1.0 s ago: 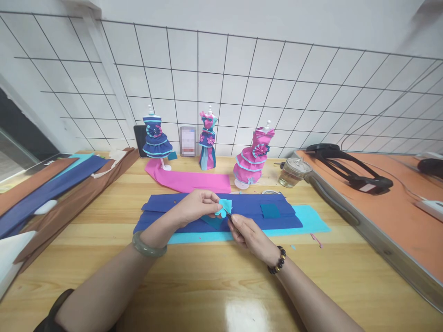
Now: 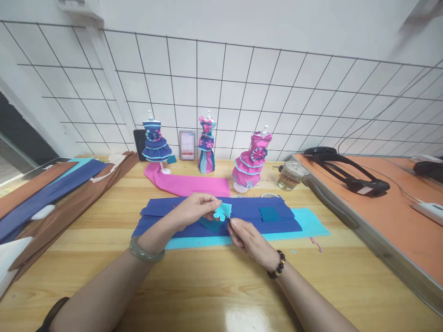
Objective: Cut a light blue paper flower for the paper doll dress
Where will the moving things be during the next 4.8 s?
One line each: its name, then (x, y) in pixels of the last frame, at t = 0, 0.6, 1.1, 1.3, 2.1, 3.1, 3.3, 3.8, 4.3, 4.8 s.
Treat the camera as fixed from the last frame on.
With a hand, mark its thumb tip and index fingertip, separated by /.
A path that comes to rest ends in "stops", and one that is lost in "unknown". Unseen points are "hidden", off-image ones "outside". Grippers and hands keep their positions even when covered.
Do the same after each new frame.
light blue paper flower: (223, 212) (222, 214) (223, 214) (222, 214) (224, 210) (228, 212) (228, 213) (229, 215) stops
left hand: (222, 203)/(222, 212) (223, 213)/(222, 216) (223, 213)/(224, 215) (223, 213)/(223, 215) (226, 211)/(227, 198) (232, 214)/(228, 198) stops
right hand: (233, 221)/(236, 240) (231, 223)/(234, 241) (231, 223)/(235, 241) (232, 222)/(234, 240) (235, 217)/(236, 236) (236, 215)/(234, 231) (237, 216)/(234, 232) (237, 216)/(236, 234) (238, 214)/(239, 233) (239, 214)/(239, 234)

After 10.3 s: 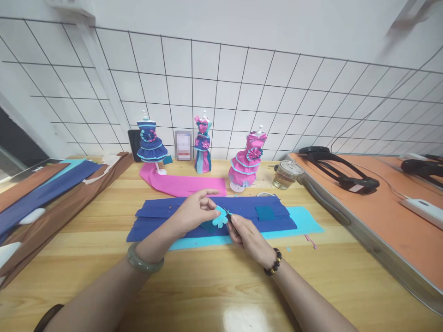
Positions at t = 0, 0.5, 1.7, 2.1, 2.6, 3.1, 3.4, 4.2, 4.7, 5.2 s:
light blue paper flower: (220, 217) (219, 217) (214, 209) (218, 230) (225, 217) (228, 212) (226, 213) (219, 202) (225, 206) (226, 209)
small dark thread snips: (230, 219) (229, 219) (232, 218) (236, 223) (243, 215) (245, 213) (243, 214) (231, 226) (236, 228) (237, 226)
left hand: (221, 213)/(220, 193) (221, 213)/(220, 192) (213, 205)/(213, 184) (220, 228)/(228, 201) (229, 222)/(226, 215) (229, 220)/(228, 214) (229, 214)/(225, 217) (219, 200)/(218, 205) (227, 208)/(225, 213) (228, 209)/(225, 213)
right hand: (234, 216)/(233, 234) (233, 217)/(233, 234) (235, 216)/(231, 229) (223, 229)/(225, 229) (229, 219)/(233, 222) (232, 214)/(235, 218) (230, 216)/(232, 220) (233, 216)/(225, 228) (237, 212)/(227, 223) (238, 212)/(230, 226)

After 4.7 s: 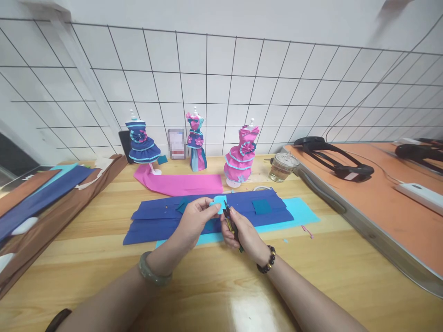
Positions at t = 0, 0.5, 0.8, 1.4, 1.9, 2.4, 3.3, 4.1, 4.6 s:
right hand: (232, 209)/(223, 220) (233, 208)/(225, 223) (233, 208)/(227, 224) (232, 208)/(227, 224) (232, 208)/(227, 223) (232, 209)/(228, 224) (233, 208)/(229, 223) (231, 209)/(230, 227) (228, 213)/(229, 230)

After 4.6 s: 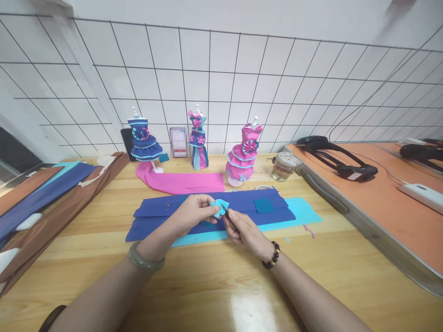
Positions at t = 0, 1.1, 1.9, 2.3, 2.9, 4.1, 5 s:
left hand: (223, 209)/(220, 212) (220, 208)/(218, 210) (219, 206)/(218, 207) (219, 205)/(220, 206) (219, 204)/(221, 204) (218, 210)/(221, 191) (216, 205)/(219, 190)

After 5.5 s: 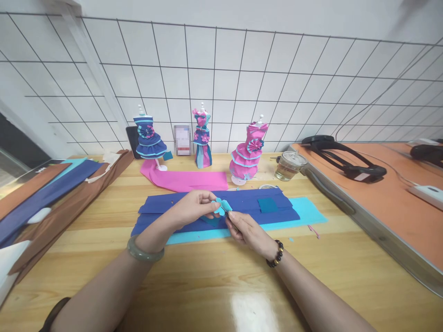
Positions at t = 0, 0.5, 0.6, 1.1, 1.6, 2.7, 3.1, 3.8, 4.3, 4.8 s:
light blue paper flower: (222, 207) (221, 207) (221, 206) (221, 209) (221, 209) (223, 207) (225, 206) (228, 209) (227, 213) (227, 217)
small dark thread snips: (229, 219) (231, 222) (231, 222) (230, 222) (230, 223) (233, 219) (235, 215) (245, 203) (244, 207) (241, 209)
left hand: (223, 206)/(223, 208) (222, 209)/(224, 209) (223, 211)/(225, 209) (224, 214)/(227, 210) (223, 214)/(228, 207) (225, 209)/(226, 197) (226, 207)/(226, 194) (229, 210)/(228, 191) (228, 216)/(229, 210) (226, 218)/(226, 222)
right hand: (231, 212)/(235, 232) (230, 212)/(234, 232) (231, 212)/(234, 232) (230, 212)/(232, 231) (230, 213)/(232, 231) (232, 209)/(231, 227) (235, 208)/(230, 222) (237, 207)/(234, 209) (232, 212)/(234, 217) (231, 214)/(233, 220)

